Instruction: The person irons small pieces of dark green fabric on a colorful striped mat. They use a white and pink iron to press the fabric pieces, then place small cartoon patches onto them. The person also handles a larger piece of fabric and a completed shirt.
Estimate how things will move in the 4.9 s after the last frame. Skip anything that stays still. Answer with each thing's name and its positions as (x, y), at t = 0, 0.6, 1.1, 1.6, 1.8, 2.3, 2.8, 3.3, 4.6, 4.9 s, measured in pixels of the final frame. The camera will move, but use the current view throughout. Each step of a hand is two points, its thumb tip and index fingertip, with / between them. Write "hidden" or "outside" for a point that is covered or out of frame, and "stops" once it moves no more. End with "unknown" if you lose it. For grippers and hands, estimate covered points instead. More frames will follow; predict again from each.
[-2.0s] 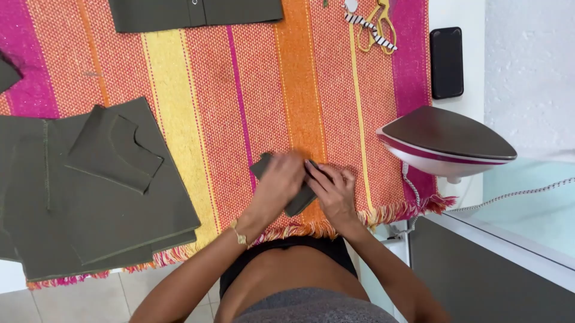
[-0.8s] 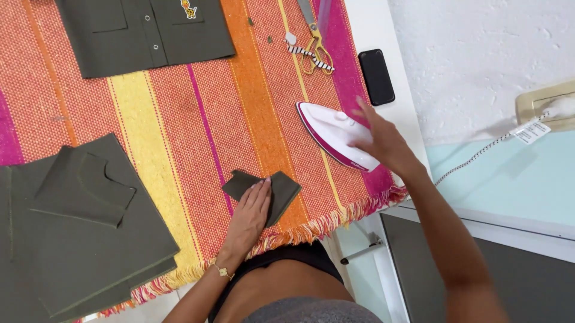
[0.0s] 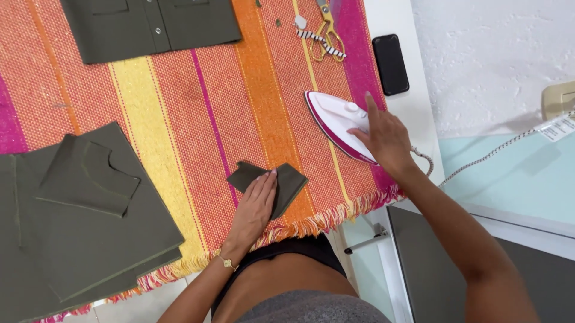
left hand: (269, 196)/(276, 180) (269, 195)/(276, 179) (254, 172)/(255, 165) (257, 170)/(252, 166) (257, 168)/(253, 163) (254, 168)/(252, 164) (251, 168)/(250, 157) (254, 170)/(254, 165) (262, 182)/(260, 170) (262, 182)/(257, 166)
right hand: (351, 131)/(366, 96) (333, 138)/(350, 107) (284, 192)/(271, 178) (279, 187)/(264, 173) (279, 189)/(262, 173) (278, 189)/(261, 174) (279, 189)/(260, 174) (278, 189)/(260, 173) (276, 189)/(262, 171) (279, 190)/(265, 169)

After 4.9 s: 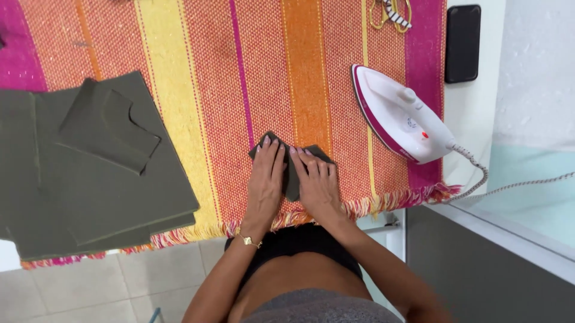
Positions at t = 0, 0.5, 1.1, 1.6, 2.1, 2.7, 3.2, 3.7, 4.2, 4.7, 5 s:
white and pink iron: (401, 115) (401, 115) (395, 130) (352, 145) (338, 146) stops
small dark green fabric piece: (290, 167) (302, 163) (298, 164) stops
left hand: (286, 165)/(284, 148) (310, 164)/(287, 147) (312, 166)/(288, 150) (295, 171)/(285, 148) (278, 149)/(276, 136) (281, 146)/(280, 139) (281, 145)/(278, 140) (280, 144)/(275, 142) (282, 142)/(281, 135) (279, 141)/(276, 140) (276, 139)/(271, 139)
right hand: (302, 174)/(291, 151) (315, 175)/(318, 147) (392, 134)/(411, 139) (354, 164)/(362, 147) (339, 162)/(348, 143) stops

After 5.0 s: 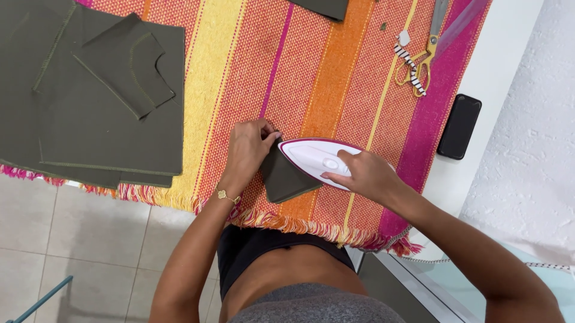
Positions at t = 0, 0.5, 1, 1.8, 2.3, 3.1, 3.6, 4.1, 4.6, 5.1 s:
white and pink iron: (331, 164) (325, 160) (312, 149) (312, 156) (311, 151) (313, 165) (311, 163) (314, 158) (315, 153) (315, 153)
left hand: (278, 138)/(274, 136) (268, 144)/(266, 121) (252, 153)/(238, 133) (217, 160)/(215, 151) (218, 163)/(216, 152) (221, 166)/(218, 153) (224, 163)/(218, 147) stops
right hand: (327, 176)/(341, 165) (320, 170)/(335, 159) (306, 151)/(322, 140) (335, 170)/(321, 130) (333, 161)/(320, 127) (308, 162)/(306, 139) (306, 163)/(305, 137) (307, 159)/(306, 133) stops

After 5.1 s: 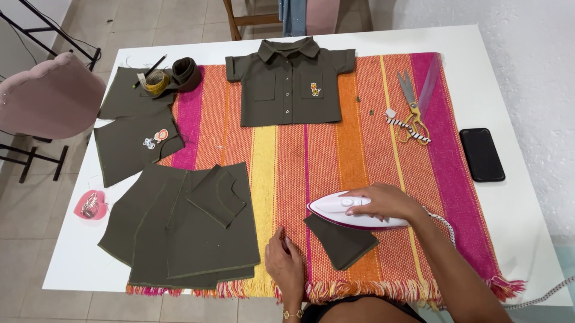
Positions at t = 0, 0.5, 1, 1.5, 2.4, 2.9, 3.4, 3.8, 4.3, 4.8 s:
white and pink iron: (356, 209) (356, 209) (356, 209) (354, 211) (353, 215) (385, 213) (374, 215) (349, 216) (343, 214) (344, 216)
left hand: (287, 240)/(281, 229) (287, 240)/(282, 228) (287, 240)/(283, 229) (286, 239)/(284, 230) (342, 254)/(342, 244) (339, 257)/(342, 244) stops
right hand: (350, 211)/(343, 196) (350, 211)/(343, 197) (349, 211)/(344, 196) (348, 213)/(342, 197) (355, 220)/(348, 203) (391, 219)/(379, 202) (380, 228)/(365, 209) (355, 226)/(345, 209) (344, 220)/(337, 202) (345, 225)/(336, 206)

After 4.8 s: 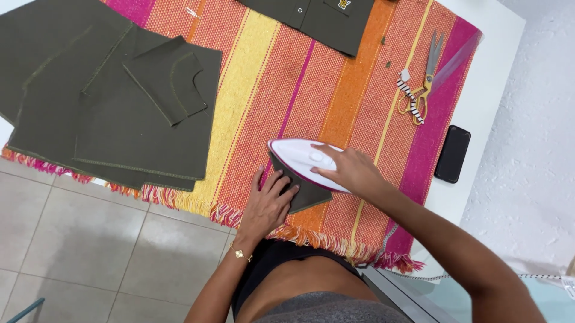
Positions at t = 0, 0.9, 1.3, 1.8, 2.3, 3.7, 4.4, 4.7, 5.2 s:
white and pink iron: (315, 163) (321, 170) (317, 166) (317, 163) (340, 175) (381, 174) stops
small dark green fabric piece: (300, 186) (299, 187) (299, 186) (300, 185) (299, 185) (293, 182) (292, 177) (295, 178) (303, 178)
left hand: (289, 201)/(297, 191) (289, 201)/(298, 189) (288, 202)/(299, 190) (289, 201)/(299, 190) (288, 201)/(298, 189) (287, 161)/(290, 151) (294, 157)/(292, 152) (291, 156)/(289, 149) (295, 148)/(293, 139)
right hand: (314, 173)/(311, 150) (321, 180)/(319, 158) (320, 173)/(318, 153) (319, 169)/(317, 149) (343, 187)/(338, 170) (292, 173)/(300, 155) (295, 165)/(301, 163) (293, 177)/(295, 161) (373, 168)/(393, 151)

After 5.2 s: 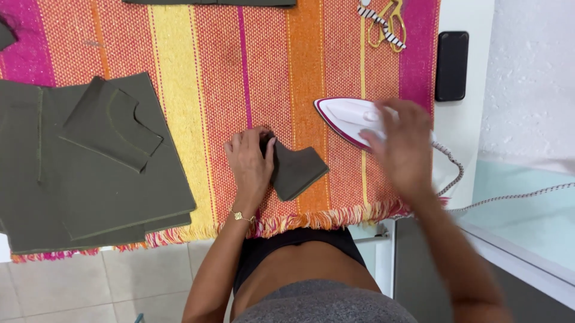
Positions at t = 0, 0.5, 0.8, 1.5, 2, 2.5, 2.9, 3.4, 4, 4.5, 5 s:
white and pink iron: (373, 126) (354, 148) (335, 150) (315, 146) (316, 147) (316, 148) (314, 148) (318, 149) (343, 150) (394, 146) (403, 153)
left hand: (274, 139)/(267, 132) (275, 141)/(270, 139) (269, 142)/(268, 138) (263, 149)/(254, 142) (263, 150)/(259, 148) (263, 150)/(259, 148) (263, 149)/(259, 148) (263, 148)/(258, 148) (263, 148)/(257, 148) (252, 150)/(243, 136) (106, 145)/(68, 149)
right hand: (361, 131)/(376, 106) (343, 166)/(355, 149) (321, 165)/(334, 150) (301, 148)/(317, 137) (301, 153)/(318, 142) (301, 153)/(319, 142) (302, 152)/(318, 141) (307, 153)/(322, 142) (332, 163)/(344, 148) (388, 145)/(406, 136) (278, 160)/(285, 135)

